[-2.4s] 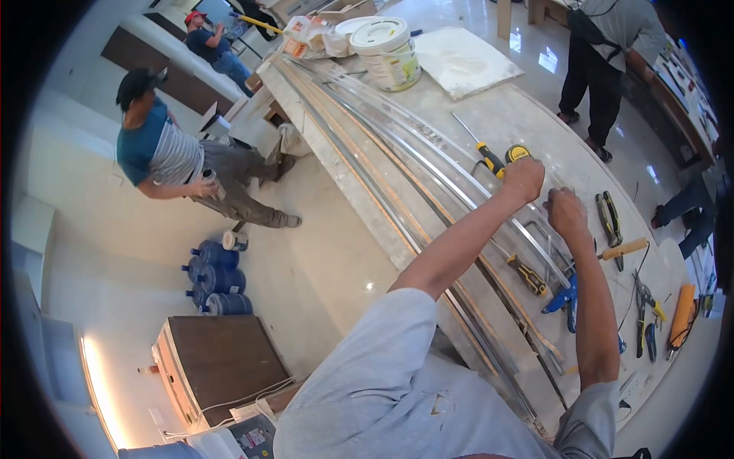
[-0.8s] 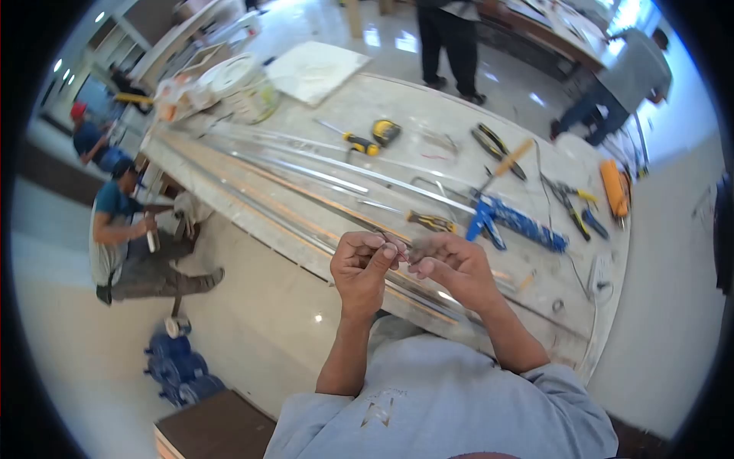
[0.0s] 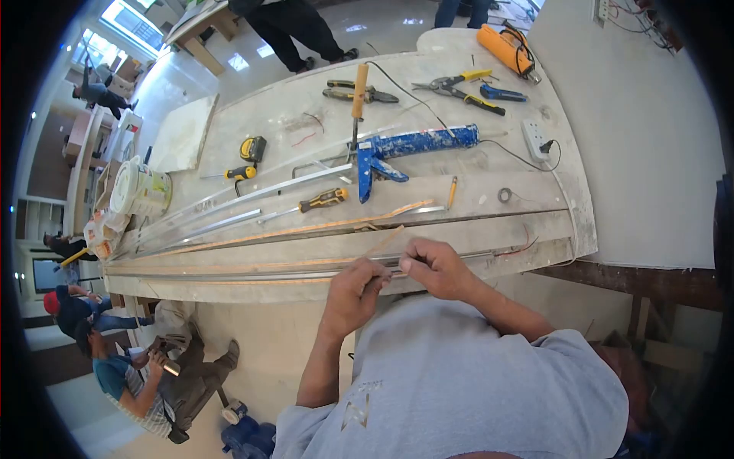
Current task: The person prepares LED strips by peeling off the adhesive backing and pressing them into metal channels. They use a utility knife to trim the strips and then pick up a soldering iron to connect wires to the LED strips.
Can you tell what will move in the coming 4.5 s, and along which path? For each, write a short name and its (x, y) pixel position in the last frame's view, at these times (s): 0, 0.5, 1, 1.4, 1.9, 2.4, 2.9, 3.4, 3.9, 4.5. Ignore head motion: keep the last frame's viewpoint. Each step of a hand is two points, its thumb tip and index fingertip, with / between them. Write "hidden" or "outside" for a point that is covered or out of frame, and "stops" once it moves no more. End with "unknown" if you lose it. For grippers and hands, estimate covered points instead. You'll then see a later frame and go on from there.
short black wire: (392, 264) (419, 289) (448, 250) (438, 248) (428, 232) stops
orange LED strip: (281, 266) (281, 266) (296, 262) (299, 262) (296, 259) (296, 260) (273, 261) (289, 257) (273, 263) (369, 250)
left hand: (381, 275)/(383, 271) (405, 297)/(408, 291) (385, 237)/(385, 227) (393, 240)/(394, 236) (386, 250)/(395, 241) (381, 254)/(395, 240) (380, 254)/(394, 238) (375, 253)/(377, 234) (351, 263)/(354, 252) (352, 259)/(358, 247)
right hand: (403, 261)/(405, 262) (430, 290)/(429, 284) (456, 253)/(455, 252) (449, 246)/(449, 244) (440, 232)/(441, 227) (440, 222)/(438, 210) (380, 129)/(381, 122) (445, 152)/(445, 146) (411, 259)/(410, 246) (415, 261)/(411, 243)

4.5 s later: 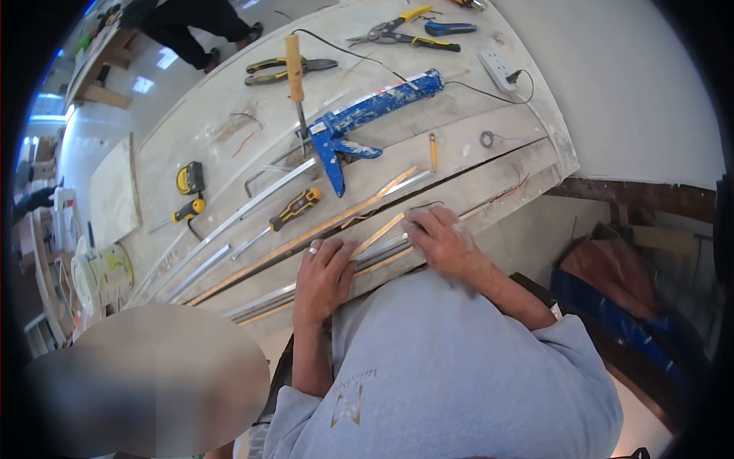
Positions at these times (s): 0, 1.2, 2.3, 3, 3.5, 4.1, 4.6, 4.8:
short black wire: (427, 204) (427, 204) (427, 204) (410, 238) hidden hidden (416, 283) (419, 265)
orange LED strip: (365, 244) hidden (381, 232) stops
long aluminum channel: (281, 293) (243, 311) (283, 364) stops
left hand: (352, 261)/(354, 248) (196, 309)/(180, 322) (355, 232)/(356, 215) (372, 238)/(368, 224) (361, 253)/(359, 244) (422, 296)/(419, 286) (407, 289)/(410, 283) (408, 275)/(408, 267)
right hand: (418, 239)/(409, 223) (410, 239)/(403, 223) (465, 203)/(464, 196) (427, 235)/(421, 227) (400, 286)/(402, 281) (422, 280)/(423, 279) (422, 285)/(424, 282) (430, 260)/(433, 258)

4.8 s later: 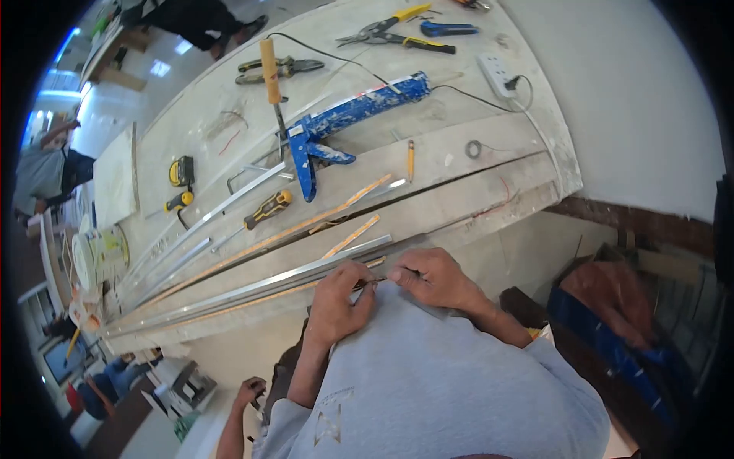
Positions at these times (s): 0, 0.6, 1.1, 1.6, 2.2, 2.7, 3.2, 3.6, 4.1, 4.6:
short black wire: (383, 278) (416, 252) hidden hidden hidden hidden hidden hidden hidden hidden
short red wire: (367, 283) hidden hidden hidden hidden hidden hidden hidden hidden (318, 322)
left hand: (369, 286)/(370, 279) (408, 277)/(402, 271) (406, 304)/(397, 303) (398, 319)/(389, 324) (401, 311)/(393, 316) (403, 330)/(395, 332) (402, 329)/(396, 329) (400, 322)/(392, 321) (407, 283)/(399, 279) (317, 322)/(310, 320)
right hand: (392, 275)/(397, 272) (425, 249)/(426, 243) (413, 260)/(414, 256) (390, 275)/(390, 270) (395, 258)/(393, 256) (394, 283)/(394, 283) (396, 274)/(394, 277) (396, 264)/(391, 266) (422, 247)/(420, 246) (351, 278)/(346, 279)

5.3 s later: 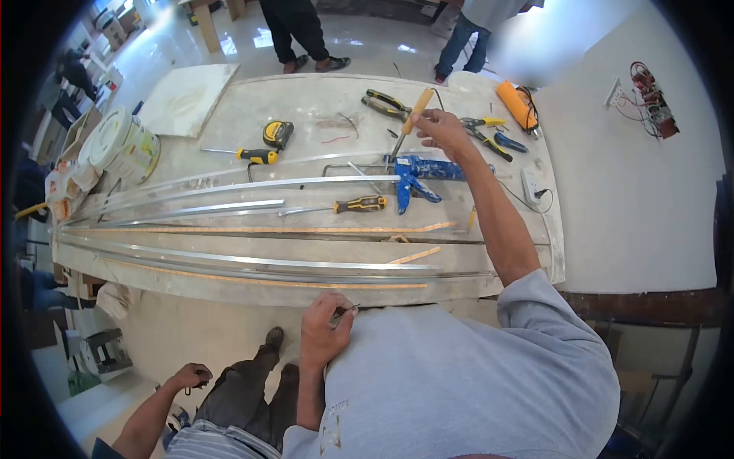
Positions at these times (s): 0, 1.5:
wooden-handled soldering iron: (409, 123) (621, 187)
short red wire: (358, 306) (430, 205)
left hand: (353, 309)/(349, 303) (429, 212)/(430, 201)
right hand: (411, 112)/(418, 117) (634, 203)/(629, 196)

